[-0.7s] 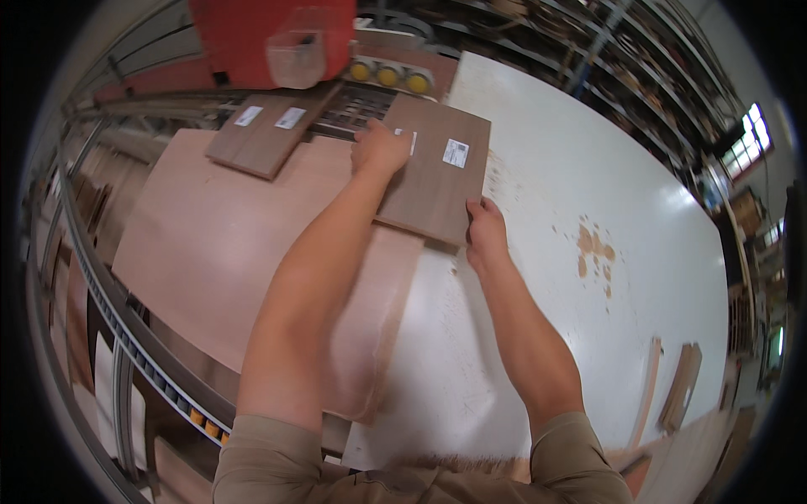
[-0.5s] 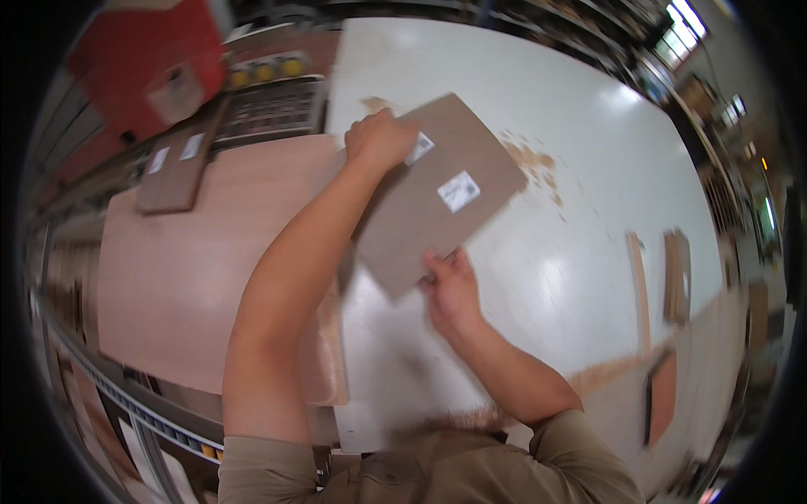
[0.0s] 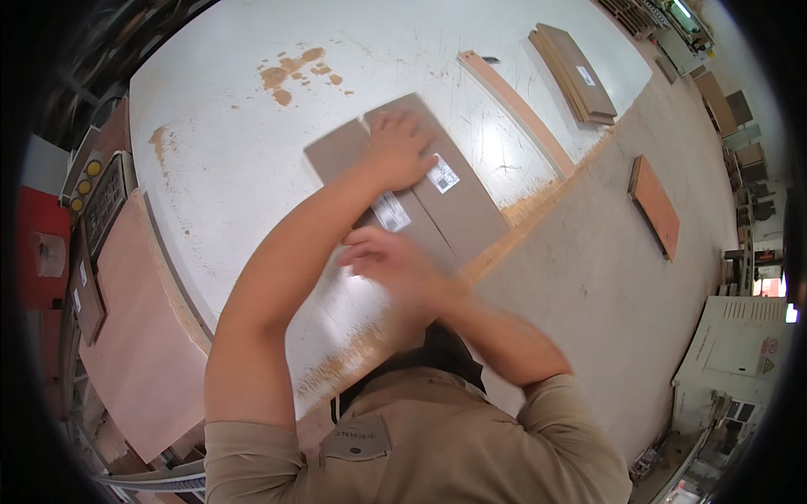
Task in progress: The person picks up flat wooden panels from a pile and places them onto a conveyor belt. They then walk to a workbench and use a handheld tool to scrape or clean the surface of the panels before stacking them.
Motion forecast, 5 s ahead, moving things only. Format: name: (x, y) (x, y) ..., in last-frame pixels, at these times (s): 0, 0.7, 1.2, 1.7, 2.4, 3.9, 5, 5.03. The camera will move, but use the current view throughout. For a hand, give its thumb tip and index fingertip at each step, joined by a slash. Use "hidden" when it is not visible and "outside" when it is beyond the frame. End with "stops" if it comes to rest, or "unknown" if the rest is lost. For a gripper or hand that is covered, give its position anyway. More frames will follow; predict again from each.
brown labeled wooden panel: (441, 176) (462, 184) (469, 183) (471, 182) (472, 181) (387, 207) (552, 46) (552, 46)
brown labeled wooden panel: (380, 207) (407, 232) (420, 233) (428, 235) (435, 237) (388, 213) hidden hidden
long wooden scraper tool with blade: (518, 110) (593, 160) (540, 280) (542, 299) (557, 193) (475, 100) stops
left hand: (434, 158)/(427, 129) (440, 167)/(414, 131) (448, 165)/(418, 130) (448, 162)/(418, 129) (452, 161)/(421, 131) (231, 309)/(219, 297) (124, 331)/(113, 341) (115, 329)/(106, 341)
right hand: (359, 252)/(350, 235) (586, 194)/(581, 171) (559, 307)/(540, 287) (552, 317)/(542, 295) (559, 196)/(557, 171) (401, 240)/(407, 170) (505, 38)/(504, 17) (479, 43)/(472, 20)

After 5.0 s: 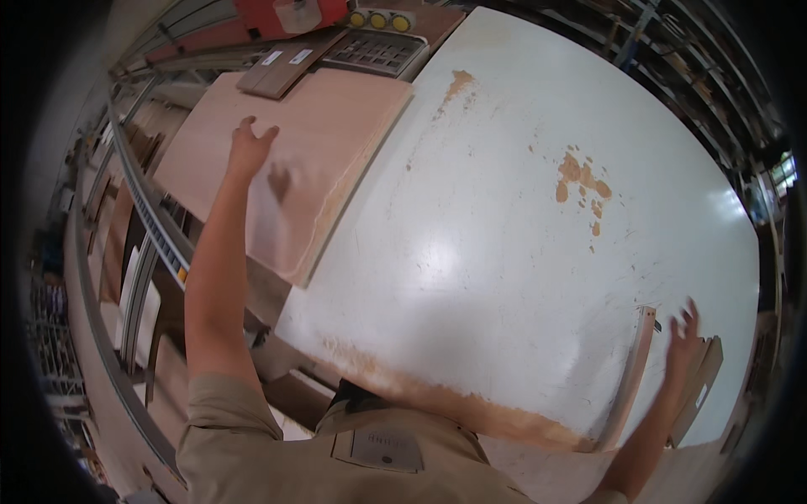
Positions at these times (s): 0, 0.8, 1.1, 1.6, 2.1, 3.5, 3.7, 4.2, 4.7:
brown labeled wooden panel: (295, 66) (314, 64) (356, 85) (517, 263) (519, 270) (570, 400) stops
brown labeled wooden panel: (265, 64) (269, 66) (297, 73) (449, 280) (466, 280) (518, 400) (518, 398) (521, 399) (542, 410)
long wooden scraper tool with blade: (633, 377) (633, 377) (633, 377) (633, 377) (633, 377) (483, 491) (491, 500) (603, 461) (631, 400)
left hand: (276, 125)/(258, 117) (271, 67)/(263, 73) (313, 69)/(303, 82) (527, 228)/(513, 205) (523, 224)/(536, 194) (586, 370)/(601, 330) (587, 371)/(601, 332) (589, 359)/(598, 328) (578, 324)/(586, 314)
right hand: (673, 330)/(688, 310) (313, 73)/(318, 79) (354, 101)/(358, 105) (399, 265)/(400, 259) (584, 357)/(605, 359) outside/(481, 496) outside (598, 460)/(613, 449) (574, 389)/(610, 373)

